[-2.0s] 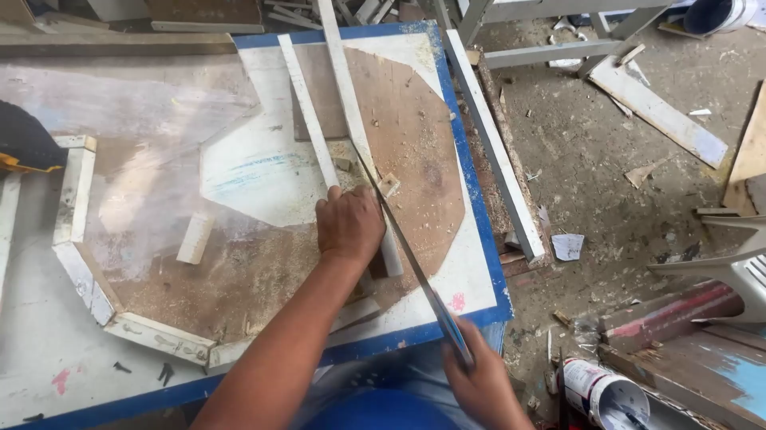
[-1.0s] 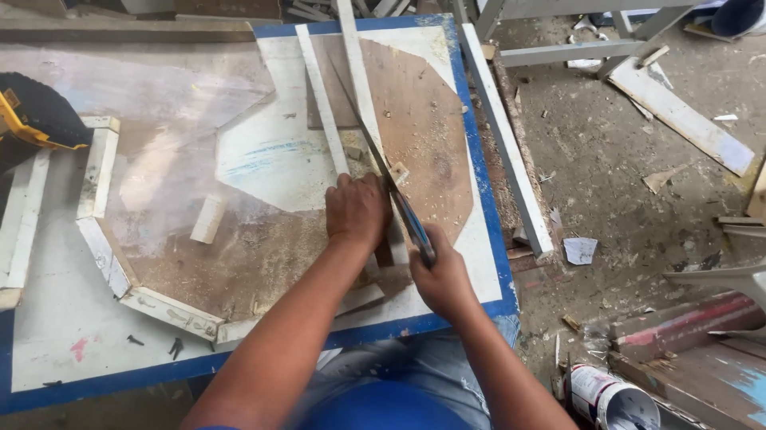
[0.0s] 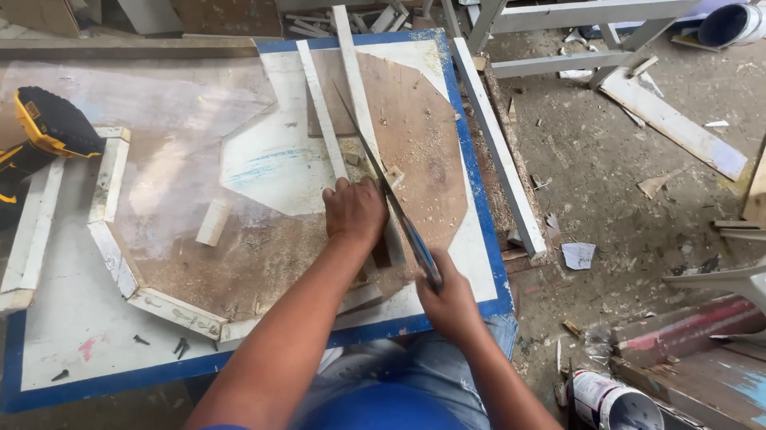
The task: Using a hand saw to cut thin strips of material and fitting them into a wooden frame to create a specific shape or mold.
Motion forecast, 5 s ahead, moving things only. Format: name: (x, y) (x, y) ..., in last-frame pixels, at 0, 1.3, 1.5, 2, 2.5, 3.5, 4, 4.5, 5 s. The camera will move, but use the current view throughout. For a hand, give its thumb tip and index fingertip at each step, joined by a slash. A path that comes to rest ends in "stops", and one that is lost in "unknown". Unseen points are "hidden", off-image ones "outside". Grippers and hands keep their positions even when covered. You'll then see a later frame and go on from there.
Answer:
hand saw with blue and black handle: (396, 205) (407, 227) (388, 189) (431, 272) (424, 262) (437, 286) (407, 228) (396, 200) (442, 296)
right hand: (420, 280)/(419, 257) (432, 295)/(431, 275) (414, 259)/(412, 237) (459, 347)/(461, 319) (454, 341)/(458, 311) (452, 331)/(458, 297) (434, 306)/(434, 281) (423, 266)/(423, 252) (464, 357)/(465, 323)

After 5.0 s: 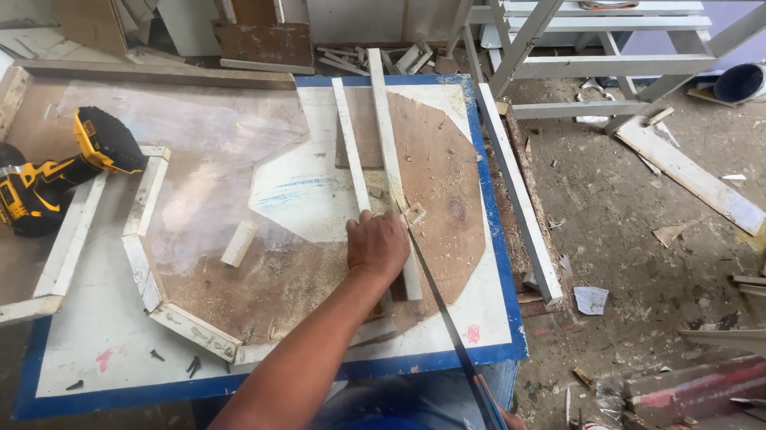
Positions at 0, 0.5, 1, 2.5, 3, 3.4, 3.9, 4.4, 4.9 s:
hand saw with blue and black handle: (455, 334) (416, 236) (432, 281) (434, 280) (447, 320) (417, 242) (450, 324) (419, 251) (418, 241)
left hand: (401, 224)/(393, 234) (389, 225)/(393, 231) (392, 224)/(389, 217) (387, 225)/(394, 224) (403, 225)/(395, 236) (389, 228)/(393, 233) (390, 231)/(382, 200) (384, 230)/(393, 235) (388, 232)/(393, 231)
right hand: (474, 401)/(477, 365) (434, 303)/(436, 281) (450, 346)/(452, 320) (457, 358)/(465, 329) (454, 361)/(463, 328) (440, 310)/(441, 287) (475, 394)/(484, 364) (440, 329)/(439, 306) (435, 311)/(437, 293)

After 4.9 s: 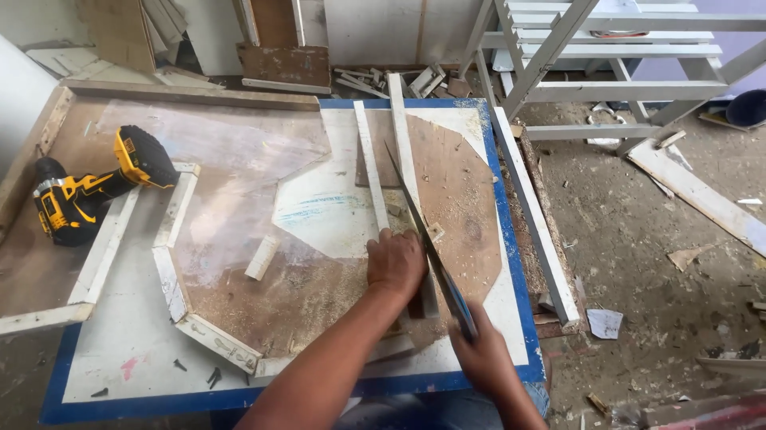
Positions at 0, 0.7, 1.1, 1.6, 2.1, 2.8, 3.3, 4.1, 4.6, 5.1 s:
hand saw with blue and black handle: (436, 257) (452, 306) (439, 273) (430, 238) (464, 338) (458, 320) (424, 233) (429, 242) (450, 299) (461, 327)
right hand: (453, 326)/(454, 308) (472, 375)/(477, 346) (462, 355)/(463, 332) (451, 307)/(451, 284) (486, 400)/(485, 370) (485, 410)/(484, 379) (447, 303)/(447, 281) (448, 314)/(447, 296) (474, 376)/(471, 354) (492, 421)/(489, 385)

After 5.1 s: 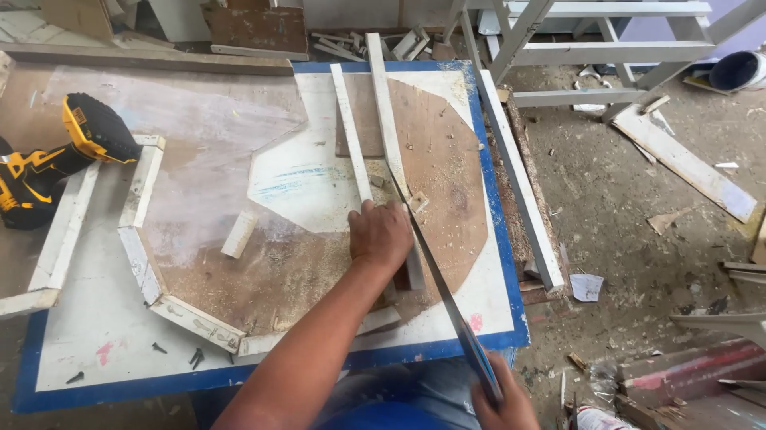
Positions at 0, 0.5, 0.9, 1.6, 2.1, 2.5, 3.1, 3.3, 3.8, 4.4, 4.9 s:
hand saw with blue and black handle: (448, 299) (409, 208) (454, 311) (444, 295) (406, 216) (454, 314) (442, 285) (449, 305) (429, 257) (413, 211) (443, 286)
right hand: (479, 388)/(476, 354) (431, 274)/(430, 251) (484, 396)/(489, 362) (471, 377)/(474, 351) (435, 279)/(432, 263) (486, 409)/(490, 382) (464, 377)/(467, 349) (477, 405)/(484, 371) (453, 336)/(453, 312) (436, 279)/(434, 258) (470, 371)/(468, 353)

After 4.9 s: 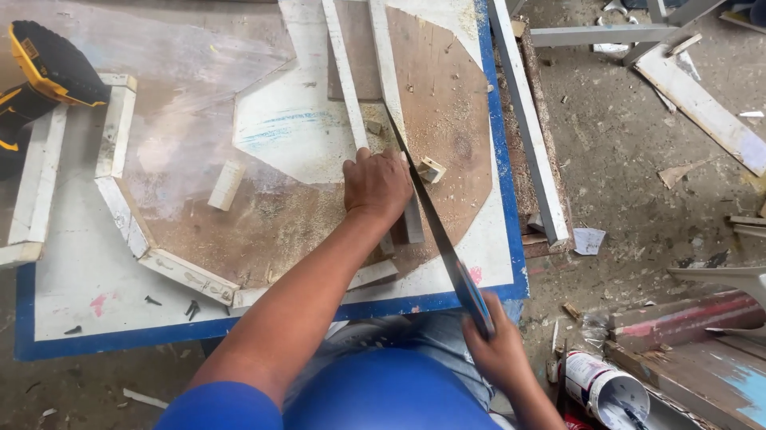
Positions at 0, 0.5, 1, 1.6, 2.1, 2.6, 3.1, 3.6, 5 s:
hand saw with blue and black handle: (443, 239) (473, 184) (528, 181) (534, 211) stops
short angle-cut wood piece: hidden hidden hidden hidden hidden (385, 159) (364, 192) (362, 211) (353, 223)
long thin white wood strip: (357, 119) (357, 119) (357, 119) (357, 119) (357, 119) (357, 119) (381, 103) (394, 153) (394, 153)
long thicker white wood strip: (391, 98) (391, 98) (391, 98) (391, 98) (391, 98) (391, 98) (404, 93) (418, 147) (418, 147)
small wooden block with hole: (431, 170) (431, 170) (431, 170) (431, 170) (431, 170) (431, 170) (431, 170) (464, 168) (645, 219)
left hand: (397, 161)/(394, 173) (401, 164)/(391, 176) (402, 160)/(389, 172) (403, 162)/(390, 171) (402, 160)/(390, 172) (381, 143)/(386, 162) (358, 175)/(364, 199) (364, 198)/(362, 212) (350, 205)/(350, 227)
right hand: (467, 323)/(465, 305) (486, 271)/(491, 244) (534, 211)/(540, 207) (442, 188)/(449, 157) (445, 183)/(452, 163) (373, 231)/(412, 181) (418, 190)/(440, 144) (462, 157)/(468, 117) (634, 213)/(656, 206)

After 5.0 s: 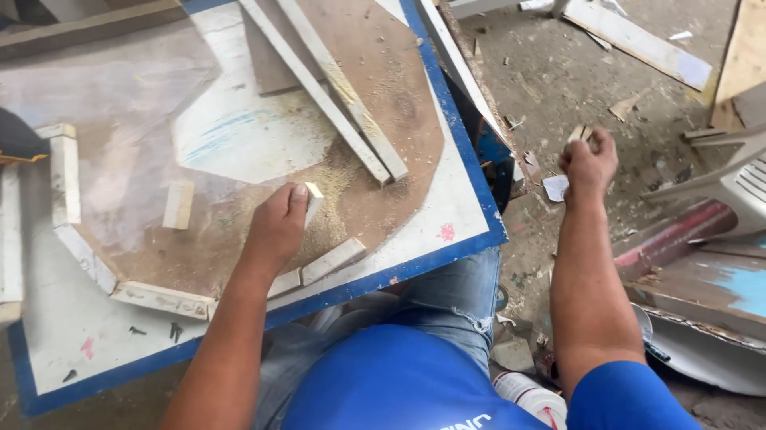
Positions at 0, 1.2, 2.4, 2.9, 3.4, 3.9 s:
short angle-cut wood piece: (309, 205) (395, 203) (384, 221) (383, 221) (389, 219) (390, 220)
left hand: (300, 187)/(308, 212) (381, 184)/(377, 178) (359, 263)/(351, 240) (366, 262)/(351, 239) stops
right hand: (579, 140)/(597, 129) (398, 205)/(421, 171) (393, 233)/(370, 225) (406, 229)/(382, 209) (420, 216)/(413, 169) (422, 212)/(415, 171)

